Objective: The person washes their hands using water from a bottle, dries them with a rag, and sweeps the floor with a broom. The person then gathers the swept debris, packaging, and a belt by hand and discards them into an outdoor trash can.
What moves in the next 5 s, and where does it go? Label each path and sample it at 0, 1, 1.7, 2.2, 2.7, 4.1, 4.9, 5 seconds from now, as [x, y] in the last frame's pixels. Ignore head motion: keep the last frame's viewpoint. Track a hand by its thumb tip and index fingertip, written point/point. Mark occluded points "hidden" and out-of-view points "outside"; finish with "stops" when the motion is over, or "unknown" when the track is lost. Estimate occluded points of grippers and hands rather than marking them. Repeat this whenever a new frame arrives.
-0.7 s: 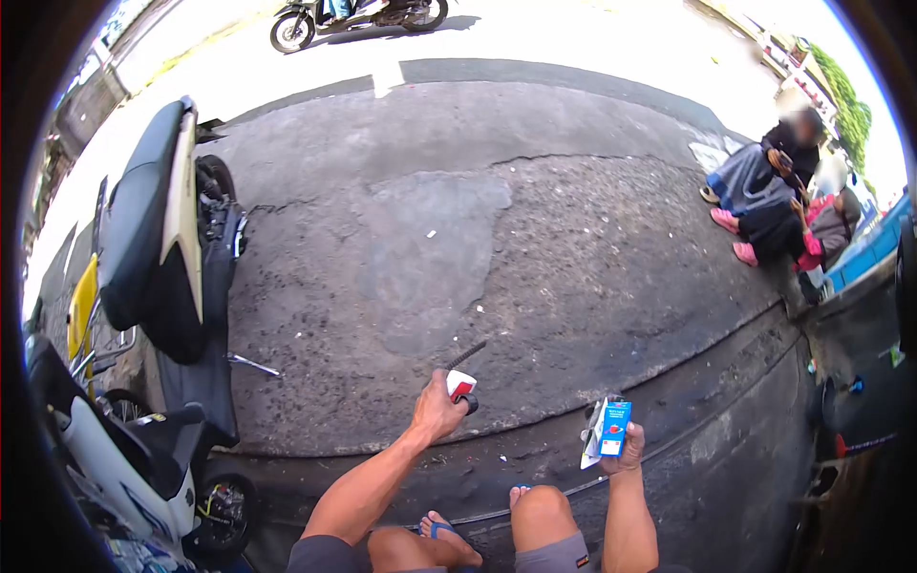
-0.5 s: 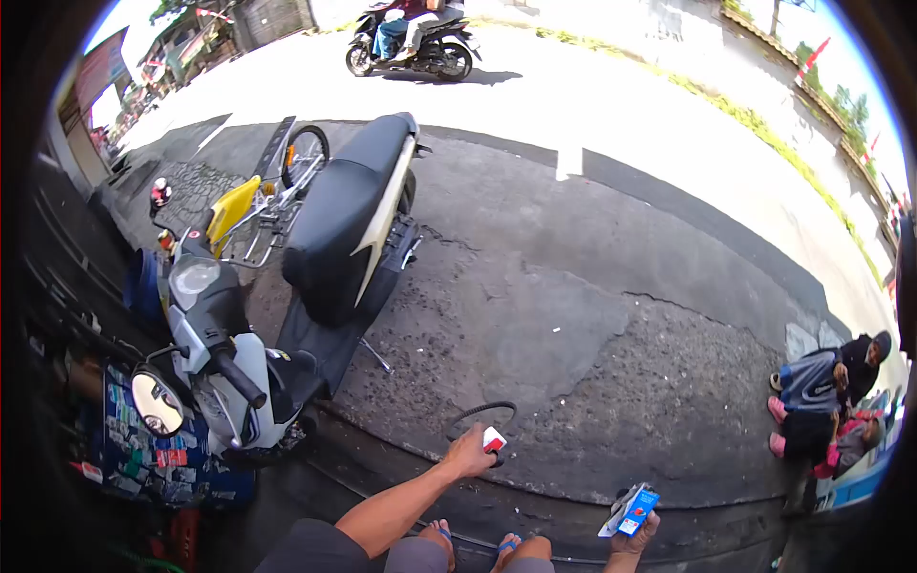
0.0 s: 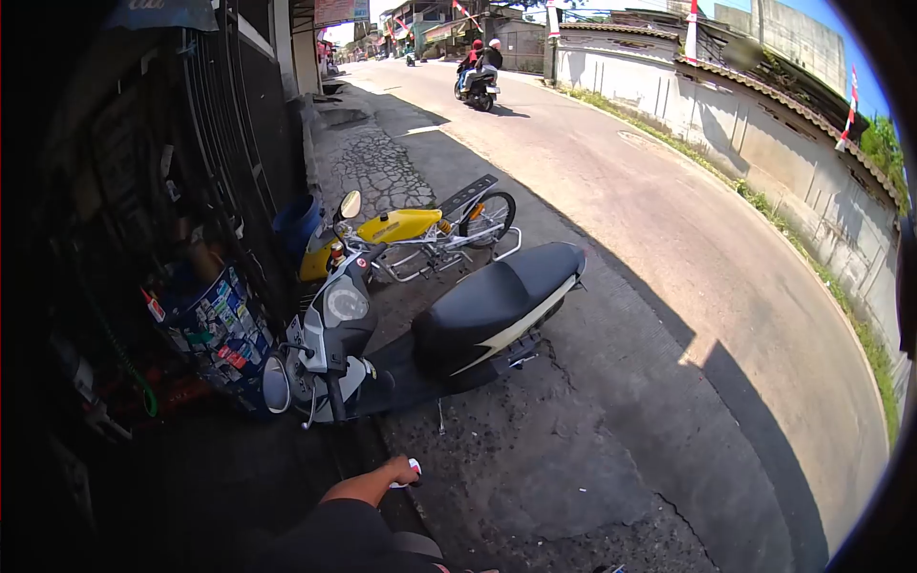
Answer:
blue box and packaging bundle: [617, 526] [723, 313] [664, 194] [636, 152] [568, 123] [387, 125] [293, 216] hidden
white bottle with red nozzle: [413, 470] [624, 303] [598, 201] [584, 160] [536, 140] [389, 136] [296, 167] [296, 185]
black rubber drive belt: [549, 437] [638, 311] [607, 204] [590, 160] [536, 137] [381, 136] [287, 172] [288, 175]
left hand: [417, 475]/[405, 466] [632, 311]/[628, 313] unknown
right hand: [640, 561]/[630, 533] [733, 311]/[721, 309] unknown

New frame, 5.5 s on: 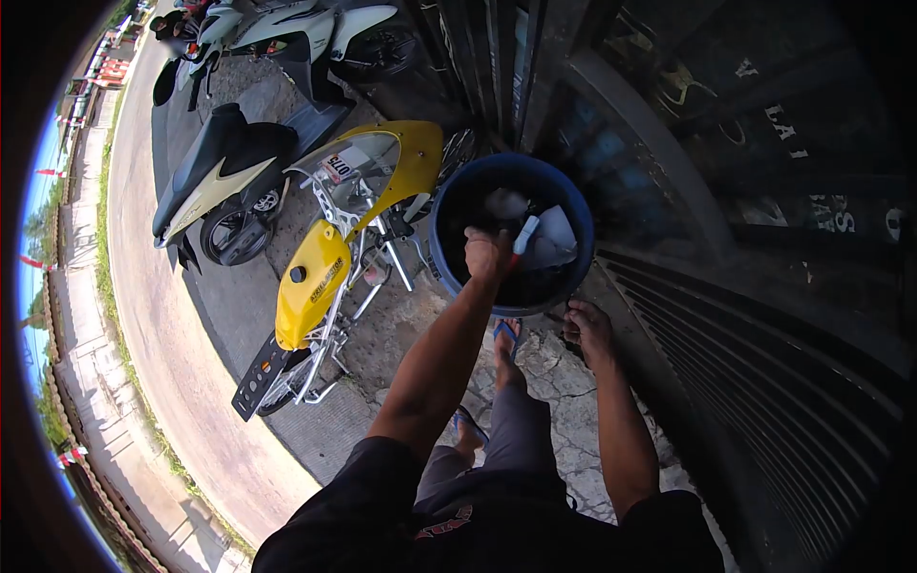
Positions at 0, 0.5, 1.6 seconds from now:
left hand: [507, 224]/[484, 233] [460, 251]/[456, 251] [365, 523]/[369, 523]
right hand: [573, 309]/[570, 303] [526, 292]/[525, 286] [428, 383]/[447, 385]

